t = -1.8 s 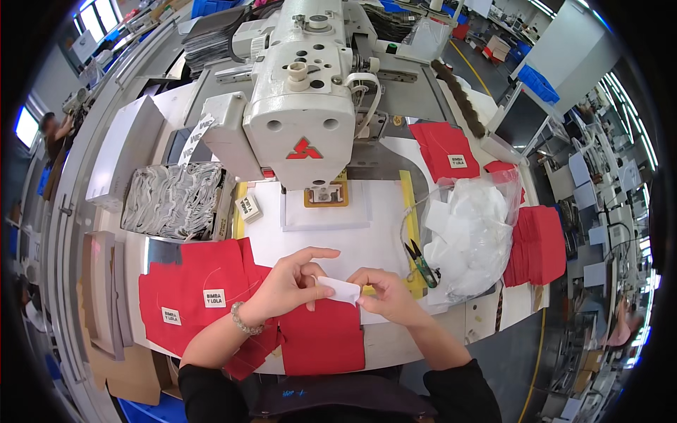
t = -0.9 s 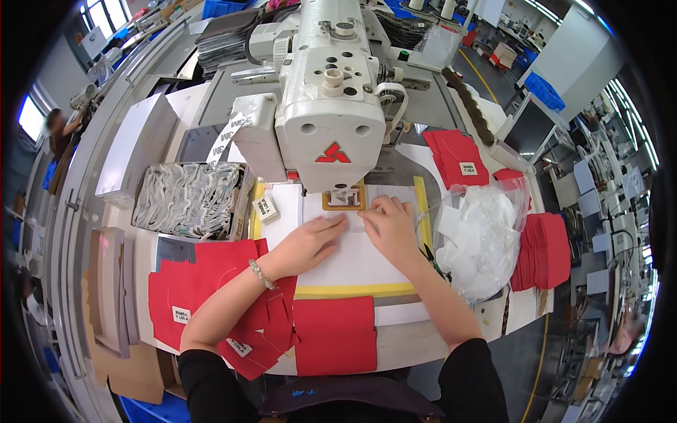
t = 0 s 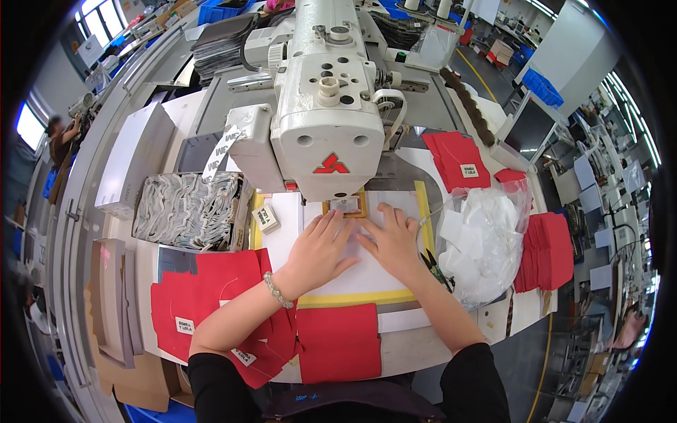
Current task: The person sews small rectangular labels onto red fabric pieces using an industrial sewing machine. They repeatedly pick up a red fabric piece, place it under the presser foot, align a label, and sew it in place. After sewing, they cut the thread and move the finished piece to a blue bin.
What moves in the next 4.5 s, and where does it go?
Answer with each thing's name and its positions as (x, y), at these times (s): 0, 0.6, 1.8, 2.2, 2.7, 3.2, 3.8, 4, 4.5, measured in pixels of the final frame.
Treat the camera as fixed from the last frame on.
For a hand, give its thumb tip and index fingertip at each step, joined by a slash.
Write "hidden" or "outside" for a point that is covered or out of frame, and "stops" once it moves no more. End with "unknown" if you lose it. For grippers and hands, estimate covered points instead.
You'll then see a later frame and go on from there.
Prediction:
red fabric piece: (338, 344) (338, 344) (342, 344) (368, 294) (401, 243) (392, 221) (342, 214) stops
left hand: (355, 259)/(351, 220) (363, 245)/(354, 209) (342, 327)/(345, 322) (365, 303)/(379, 297) (367, 281)/(380, 264) (351, 250)/(363, 239) (315, 240)/(323, 224) (312, 248)/(311, 231) (311, 254)/(306, 232)
right hand: (359, 240)/(361, 220) (360, 239)/(362, 220) (390, 330)/(391, 308) (383, 331)/(370, 321) (417, 260)/(428, 220) (410, 238)/(421, 195) (376, 252)/(368, 230) stops

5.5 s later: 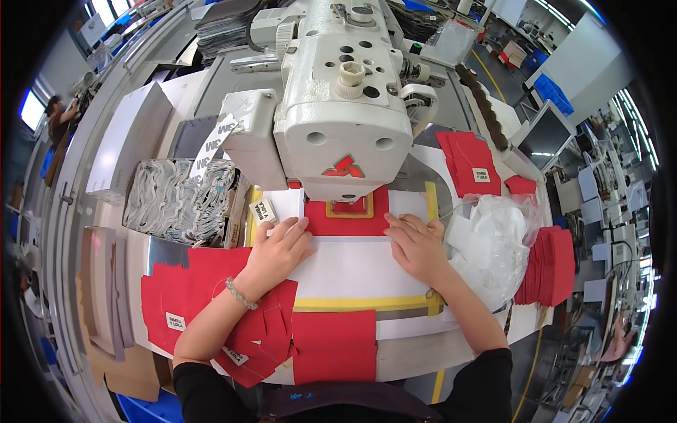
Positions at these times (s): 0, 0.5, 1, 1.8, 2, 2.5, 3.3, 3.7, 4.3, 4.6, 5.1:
BIMBA Y LOLA label: hidden hidden hidden hidden hidden (325, 236) (346, 209) (346, 208) stops
small stack of labels: (263, 211) (263, 211) (263, 218) (270, 217) (272, 216) (274, 220) (277, 226) stops
left hand: (309, 251)/(308, 234) (305, 253)/(310, 232) (271, 228)/(265, 216) (264, 221)/(263, 217) (266, 211)/(264, 209) (312, 233)/(311, 229) (333, 239)/(339, 216) (337, 247)/(343, 218) (346, 252)/(344, 214) (349, 251)/(349, 213) (348, 248)/(350, 211)
right hand: (395, 245)/(390, 233) (392, 253)/(388, 235) (392, 257)/(388, 236) (390, 258)/(386, 235) (388, 257)/(384, 233) (338, 239)/(336, 232) (360, 220)/(354, 212) (359, 219)/(355, 212) (366, 223)/(363, 211) (370, 220)/(366, 209) (363, 216)/(362, 208)

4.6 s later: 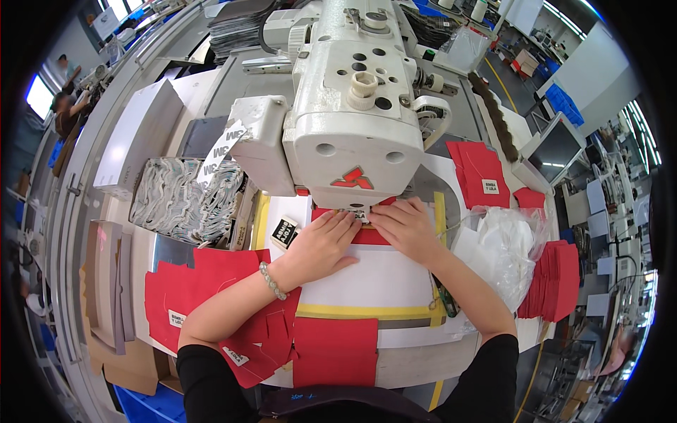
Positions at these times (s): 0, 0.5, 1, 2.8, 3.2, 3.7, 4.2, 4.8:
red fabric piece: (358, 225) (358, 225) (358, 225) (352, 223) (357, 224) (358, 222) (356, 215) (344, 217)
BIMBA Y LOLA label: (359, 215) (359, 213) (361, 212) (352, 215) (353, 217) hidden hidden (343, 213)
left hand: (355, 259)/(357, 221) (354, 255)/(358, 218) (361, 257)/(362, 220) (341, 248)/(330, 199) (339, 250)/(329, 201) (333, 241)/(323, 198) (332, 228)/(323, 195) (319, 233)/(309, 205)
right hand: (377, 228)/(374, 217) (370, 224)/(370, 216) (373, 239)/(372, 221) (368, 239)/(353, 220) (367, 240)/(353, 222) (365, 232)/(352, 216) (366, 226)/(352, 208) (367, 238)/(359, 223)

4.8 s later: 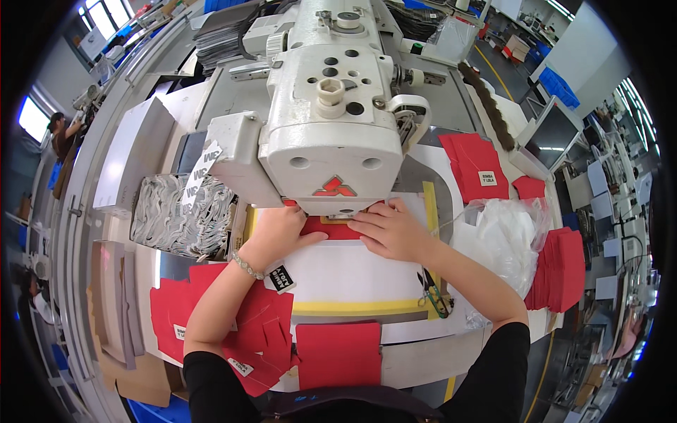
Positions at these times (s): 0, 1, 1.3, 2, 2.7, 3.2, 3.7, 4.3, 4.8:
red fabric piece: (335, 223) (335, 229) (336, 230) (337, 231) (333, 222) (334, 221) (347, 223) (351, 222) (348, 229)
BIMBA Y LOLA label: (338, 217) (335, 220) (337, 222) (338, 222) hidden hidden (347, 217) (350, 217) (348, 232)
left hand: (317, 239)/(305, 211) (313, 233)/(321, 223) (318, 233)/(330, 224) (314, 235)/(330, 223) (306, 226)/(314, 219) (303, 224)/(315, 216) (303, 234)/(315, 217) (322, 242)/(322, 227) (314, 261)/(318, 254)
right hand: (364, 240)/(355, 226) (361, 246)/(354, 235) (361, 245)/(355, 234) (357, 246)/(352, 235) (361, 235)/(358, 229) (362, 234)/(358, 228) (385, 247)/(380, 238) (387, 238)/(388, 235) (395, 253)/(389, 249)

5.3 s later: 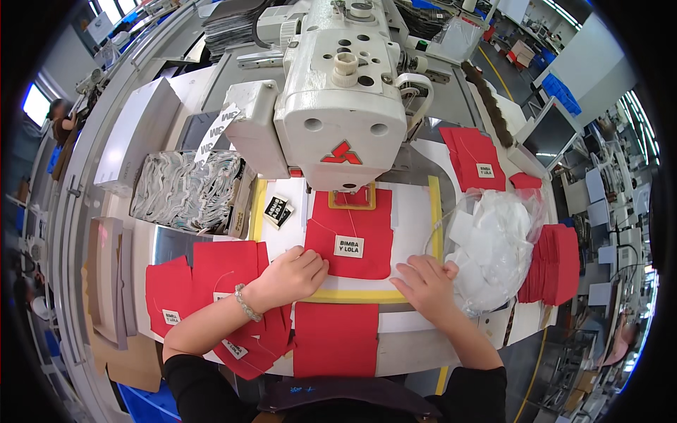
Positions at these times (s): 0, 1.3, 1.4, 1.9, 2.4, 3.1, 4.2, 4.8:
red fabric piece: (349, 235) (300, 253) (301, 252) (300, 259) (309, 274) (232, 260) (209, 280) (209, 280)
BIMBA Y LOLA label: (349, 246) (319, 264) (320, 263) (324, 272) (313, 277) (222, 261) (208, 300) (208, 300)
green-handled thread snips: hidden (490, 253) (505, 253) (403, 250) (345, 231) (401, 237) (448, 284) (426, 291)
left hand: (309, 273)/(321, 262) (314, 311)/(327, 303) (315, 311)/(328, 303) (316, 321)/(329, 313) (301, 321)/(315, 312) (174, 261)/(178, 259) (282, 284)/(279, 276) (331, 309)/(330, 303)
right hand: (398, 280)/(404, 269) (483, 254)/(496, 246) (500, 250)/(511, 245) (402, 252)/(406, 231) (347, 236)/(350, 224) (399, 235)/(407, 217) (438, 277)/(448, 261) (468, 287)/(468, 278)

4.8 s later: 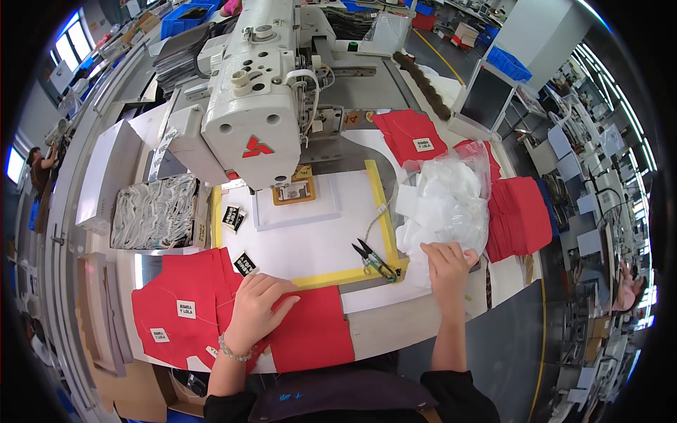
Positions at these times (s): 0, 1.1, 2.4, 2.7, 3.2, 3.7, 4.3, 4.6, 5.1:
white backing patch: hidden hidden (366, 297) (318, 310) (301, 256) (304, 215) (302, 215) (295, 197) (295, 195)
left hand: (294, 298)/(291, 291) (305, 293)/(303, 286) (318, 315)/(318, 280) (310, 304)/(311, 276) (286, 255)/(288, 247) (291, 241)/(295, 222) (297, 254)/(296, 221) (313, 245)/(306, 206) (325, 246)/(317, 201)
right hand: (430, 256)/(426, 247) (426, 249)/(429, 247) (354, 302)/(359, 299) (325, 309)/(323, 305) (314, 251)/(315, 250) (325, 223)/(314, 215) (322, 229)/(316, 208) stops

